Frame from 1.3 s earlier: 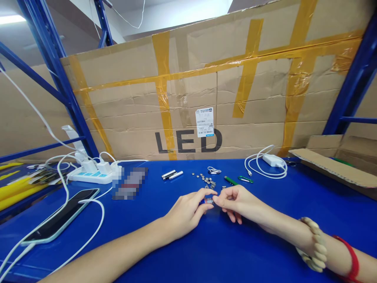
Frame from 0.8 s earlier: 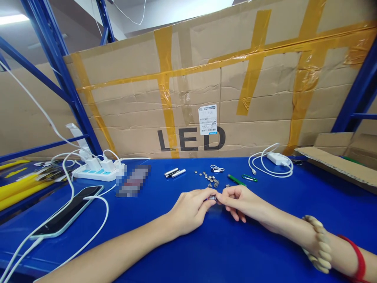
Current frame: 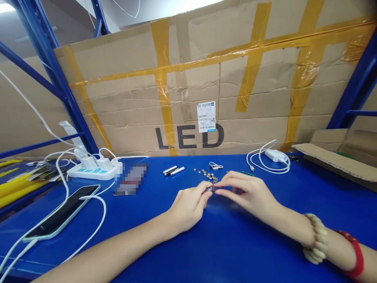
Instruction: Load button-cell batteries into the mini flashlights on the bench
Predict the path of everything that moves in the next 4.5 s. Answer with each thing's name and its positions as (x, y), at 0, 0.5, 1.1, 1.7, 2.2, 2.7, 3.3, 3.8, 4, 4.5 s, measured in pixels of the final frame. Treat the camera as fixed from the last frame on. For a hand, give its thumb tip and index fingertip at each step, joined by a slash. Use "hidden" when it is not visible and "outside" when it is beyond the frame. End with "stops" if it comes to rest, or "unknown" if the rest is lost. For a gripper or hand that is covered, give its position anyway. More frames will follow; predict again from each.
blue mini flashlight with silver end: (211, 189) (213, 193) (216, 200) stops
left hand: (209, 192)/(212, 194) (212, 196)/(213, 201) (215, 203)/(213, 207) (215, 201)/(215, 206) (215, 201)/(216, 206) (215, 201)/(215, 206) (214, 200)/(215, 206) stops
right hand: (220, 191)/(216, 187) (224, 192)/(218, 192) (224, 200)/(220, 200) stops

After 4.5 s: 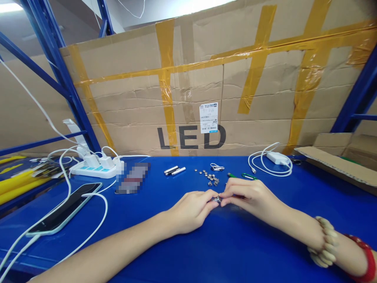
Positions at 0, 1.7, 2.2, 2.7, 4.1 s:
blue mini flashlight with silver end: (217, 200) (212, 199) (208, 199) (210, 201) (215, 205)
left hand: (216, 202)/(218, 205) (212, 203)/(213, 198) (209, 204)/(209, 199) (211, 203)/(209, 205) (217, 208)/(222, 206)

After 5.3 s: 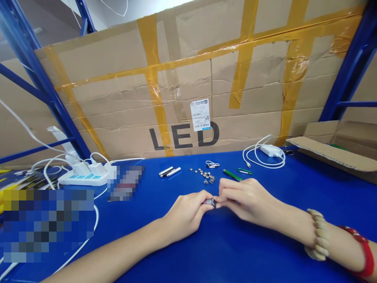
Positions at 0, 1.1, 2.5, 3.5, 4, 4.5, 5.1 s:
blue mini flashlight with silver end: (209, 202) (203, 199) (203, 191) (196, 190) (206, 191) (211, 203) (211, 207)
left hand: (209, 202)/(213, 206) (211, 201)/(206, 200) (207, 191)/(207, 189) (201, 187)/(199, 183) (209, 193)/(211, 189) (213, 206)/(215, 206) (215, 209)/(216, 208)
right hand: (221, 196)/(221, 204) (209, 195)/(218, 200) (226, 185)/(225, 189) (210, 199)/(209, 199) (218, 187)/(213, 191) (216, 205)/(218, 205) (212, 210)/(228, 226)

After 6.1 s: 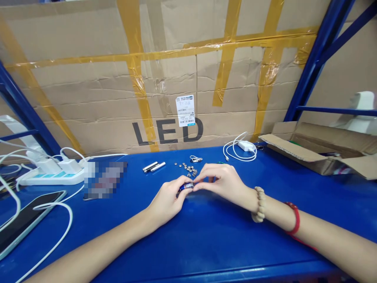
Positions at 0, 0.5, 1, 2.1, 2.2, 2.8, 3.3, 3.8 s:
left hand: (190, 187)/(194, 187) (190, 188)/(195, 188) (191, 193)/(190, 195) (191, 191)/(191, 192) (192, 192)/(197, 184) (190, 186)/(194, 185) (190, 189)/(193, 194) (190, 191)/(194, 191)
right hand: (195, 188)/(195, 184) (194, 189)/(196, 185) (192, 194)/(195, 191) (189, 190)/(202, 194) (190, 191)/(202, 194) (198, 184)/(194, 180) (200, 183)/(196, 184) (198, 188)/(201, 192)

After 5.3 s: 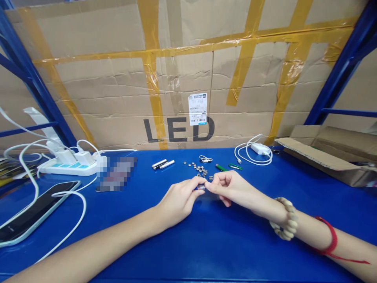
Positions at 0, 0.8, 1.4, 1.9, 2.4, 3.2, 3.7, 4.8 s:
blue mini flashlight with silver end: (200, 187) (204, 190) (204, 191) (201, 190) (202, 189) (206, 197) (203, 185) (206, 190)
left hand: (202, 191)/(208, 187) (202, 192)/(206, 195) (202, 192)/(202, 195) (203, 192)/(201, 195) (203, 191)/(204, 191) (207, 200)/(213, 197) (202, 187)/(208, 185) (203, 194)/(209, 194)
right hand: (203, 185)/(216, 195) (208, 193)/(211, 192) (207, 193)/(213, 194) (205, 191)/(214, 194) (205, 192)/(214, 193) (209, 201)/(218, 200) (212, 187)/(210, 179) (222, 193)/(215, 194)

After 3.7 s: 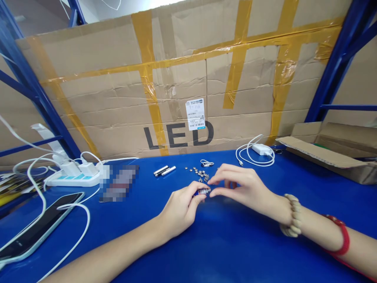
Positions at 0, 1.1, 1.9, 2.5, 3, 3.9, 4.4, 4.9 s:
blue mini flashlight with silver end: (203, 191) (206, 197) (207, 199) (207, 203) (203, 201) (202, 198) (203, 196) (203, 191)
left hand: (202, 193)/(208, 190) (203, 201)/(210, 200) (205, 202)/(209, 202) (206, 205)/(206, 206) (204, 202)/(204, 205) (205, 201)/(206, 201) (204, 200)/(213, 194) (201, 193)/(208, 188)
right hand: (212, 193)/(210, 184) (221, 199)/(214, 200) (215, 198)/(212, 199) (212, 208)/(218, 208) (206, 207)/(217, 205) (204, 199)/(216, 201) (205, 200)/(217, 199) (213, 190)/(209, 185)

